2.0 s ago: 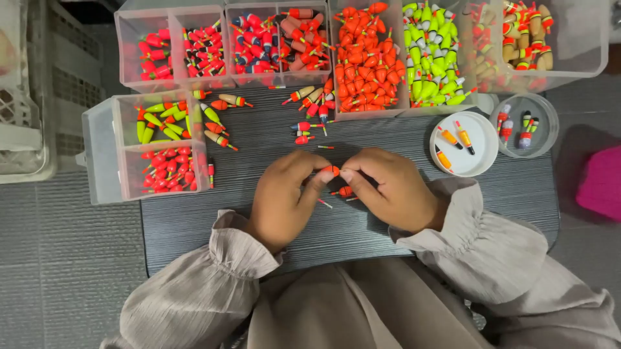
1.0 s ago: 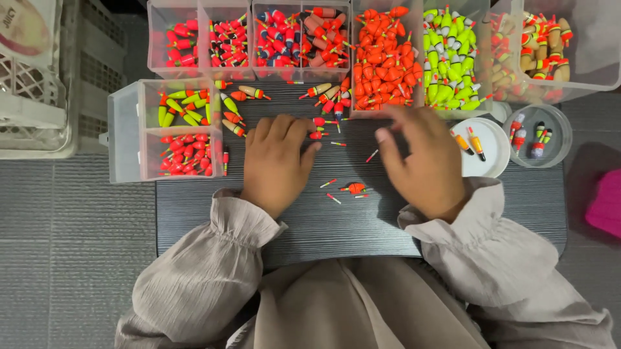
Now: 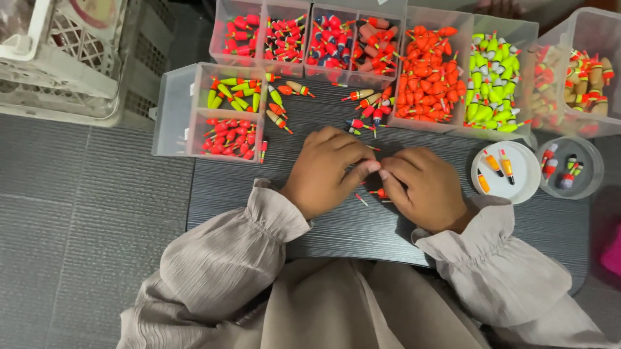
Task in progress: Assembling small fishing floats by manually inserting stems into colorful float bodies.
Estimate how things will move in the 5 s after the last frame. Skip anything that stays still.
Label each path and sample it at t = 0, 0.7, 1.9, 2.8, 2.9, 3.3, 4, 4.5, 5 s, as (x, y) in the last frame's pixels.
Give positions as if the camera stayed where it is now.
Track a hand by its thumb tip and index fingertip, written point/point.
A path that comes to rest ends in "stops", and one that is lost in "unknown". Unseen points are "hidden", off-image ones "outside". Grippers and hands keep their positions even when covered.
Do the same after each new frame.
orange float: (381, 194) (381, 194) (376, 172) (375, 171) (374, 172) (376, 172) hidden hidden hidden
clear two-compartment box of yellow and red floats: (228, 112) (228, 112) (228, 112) (228, 112) (228, 112) (228, 112) (228, 112) (228, 112) (244, 112)
left hand: (376, 165)/(374, 159) (377, 170)/(374, 161) (368, 177)/(364, 171) (369, 172)/(367, 171) (370, 174)/(368, 171) (367, 174)/(366, 172) (284, 114)/(283, 98) (287, 132)/(294, 121) (282, 149)/(290, 148)
right hand: (385, 175)/(382, 167) (386, 174)/(384, 165) (380, 180)/(380, 165) (378, 176)/(380, 165) (379, 175)/(383, 167) (374, 181)/(379, 158) (441, 129)/(460, 105) (436, 134)/(450, 112) (429, 138)/(435, 122)

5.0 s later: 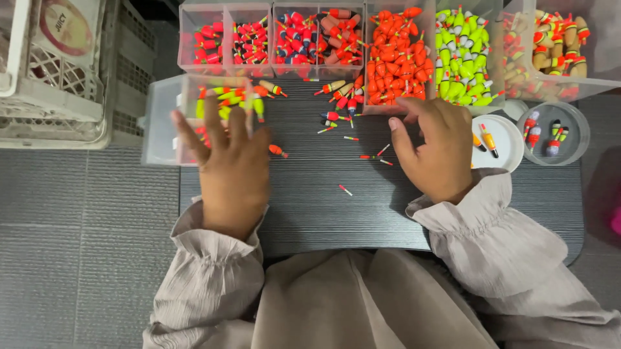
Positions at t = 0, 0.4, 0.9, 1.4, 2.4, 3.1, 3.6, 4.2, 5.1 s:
orange float: (276, 150) (276, 150) (286, 115) (339, 161) (315, 172) (315, 173) (371, 114) hidden hidden
tan float with orange tip: (252, 122) (252, 122) (252, 122) (252, 122) (252, 122) (252, 122) (281, 137) (317, 156) (346, 168)
left hand: (254, 150)/(262, 147) (264, 157)/(255, 144) (271, 135)/(285, 108) (342, 160)/(335, 147) (345, 172)/(340, 158) (347, 170)/(342, 158) (283, 149)/(281, 139) (307, 157)/(314, 150) (349, 171)/(348, 159)
right hand: (396, 121)/(399, 104) (393, 123)/(388, 112) (384, 129)/(382, 115) (354, 162)/(347, 143) (356, 166)/(354, 159) (359, 165)/(357, 161) (398, 120)/(400, 113) (367, 150)/(368, 130) (356, 172)/(355, 167)

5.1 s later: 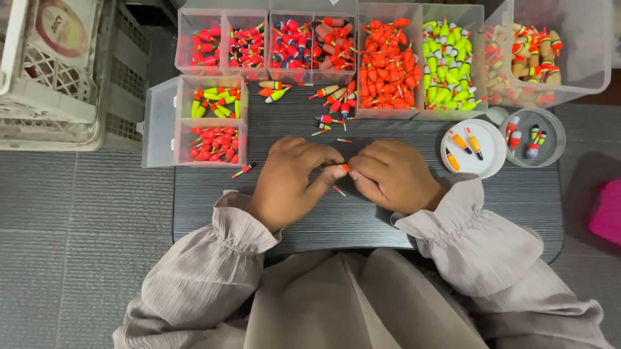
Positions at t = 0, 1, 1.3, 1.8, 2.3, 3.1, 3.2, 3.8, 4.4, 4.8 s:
tan float with orange tip: (342, 169) (339, 163) (338, 162) (392, 113) hidden hidden hidden hidden hidden hidden
slim pink float: (244, 170) (244, 170) (244, 170) (244, 170) (244, 170) (303, 158) (313, 156) (354, 147) stops
left hand: (345, 170)/(344, 159) (343, 167)/(341, 156) (343, 166)/(340, 157) (297, 168)/(299, 163) (241, 187)/(229, 186) (330, 194)/(317, 186) (334, 190)/(322, 181) (356, 153)/(348, 161) (343, 152)/(345, 146) (346, 154)/(352, 141)
right hand: (352, 172)/(350, 167) (357, 166)/(350, 159) (354, 167)/(352, 159) (409, 128)/(410, 124) (500, 89)/(509, 75) (335, 207)/(332, 189) (337, 203)/(341, 190) (361, 154)/(362, 148) (359, 150)/(360, 152) (362, 148)/(363, 152)

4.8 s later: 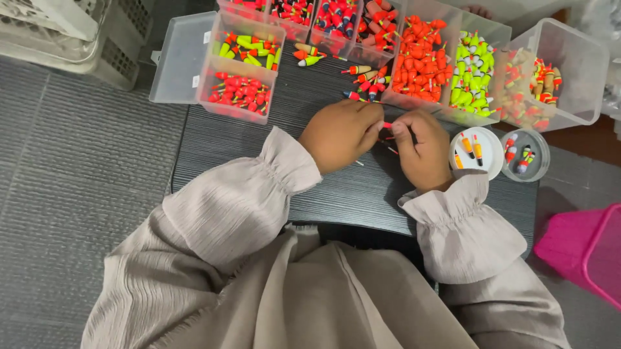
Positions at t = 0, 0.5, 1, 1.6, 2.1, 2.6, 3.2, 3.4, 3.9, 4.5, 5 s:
red and navy float: (353, 96) (353, 96) (353, 96) (353, 96) (353, 96) (354, 97) (372, 121) (371, 123) (376, 119) (378, 119) hidden
left hand: (377, 126)/(383, 116) (378, 124)/(380, 118) (293, 30)/outside (356, 106)/(353, 96) (346, 105)/(348, 82) (350, 101)/(353, 84) (372, 119)/(365, 114) (372, 124)/(370, 116) (382, 126)/(381, 111) (375, 123)/(379, 113) (365, 114)/(370, 107)
right hand: (397, 121)/(394, 127) (393, 122)/(392, 119) (392, 126)/(391, 117) (383, 129)/(385, 116) (490, 126)/(494, 116) (423, 123)/(425, 117) (377, 127)/(379, 124) (379, 128)/(376, 126) (382, 126)/(379, 124) (383, 124)/(379, 121) (373, 120)/(369, 116)

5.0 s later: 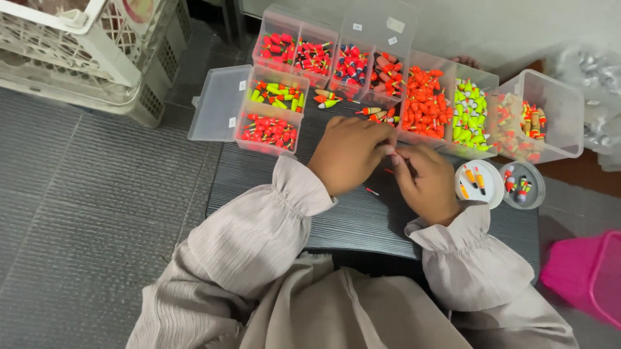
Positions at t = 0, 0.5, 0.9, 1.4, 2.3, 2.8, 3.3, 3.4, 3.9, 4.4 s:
clear two-compartment box of yellow and red floats: (274, 111) (273, 107) (249, 110) (249, 102) (268, 102) stops
tan float with yellow and orange bands: hidden hidden (290, 85) (302, 109) (400, 147) stops
left hand: (389, 150)/(392, 144) (312, 118)/(296, 98) (270, 108)/(274, 112) (269, 99)/(278, 101) (396, 140)/(391, 153) (399, 140)/(398, 145) (398, 147)/(403, 140) (398, 141)/(401, 132) (395, 141)/(393, 146) (398, 148)/(398, 142)
right hand: (395, 155)/(391, 152) (367, 66)/(365, 50) (304, 101)/(302, 89) (303, 115)/(314, 111) (401, 151)/(404, 138) (405, 154)/(395, 156) (408, 152)/(399, 151) (405, 152)/(398, 153) (406, 152)/(399, 148) (408, 151)/(401, 148)

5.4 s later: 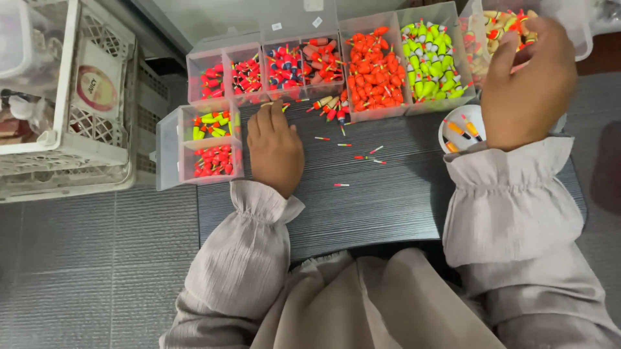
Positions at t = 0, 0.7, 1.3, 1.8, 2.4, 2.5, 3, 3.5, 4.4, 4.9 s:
neon yellow float: (284, 108) (327, 138) (333, 142) (335, 141) (337, 141) (337, 141) (337, 139) (337, 142) (339, 135) hidden
left hand: (291, 127)/(279, 102) (339, 138)/(326, 130) (337, 142)/(337, 136) (337, 142)/(336, 138) (332, 135)/(335, 141) (335, 140)/(334, 138) (336, 139)/(335, 135) (329, 135)/(334, 140) (336, 140)/(332, 134) (275, 129)/(273, 113)
right hand: (515, 39)/(527, 25) (342, 144)/(339, 126) (347, 144)/(342, 141) (349, 144)/(344, 139) (348, 142)/(344, 138) (350, 142)/(344, 136) (352, 141)/(346, 135) (351, 143)/(345, 136) (353, 138)/(347, 128) (424, 77)/(432, 64)

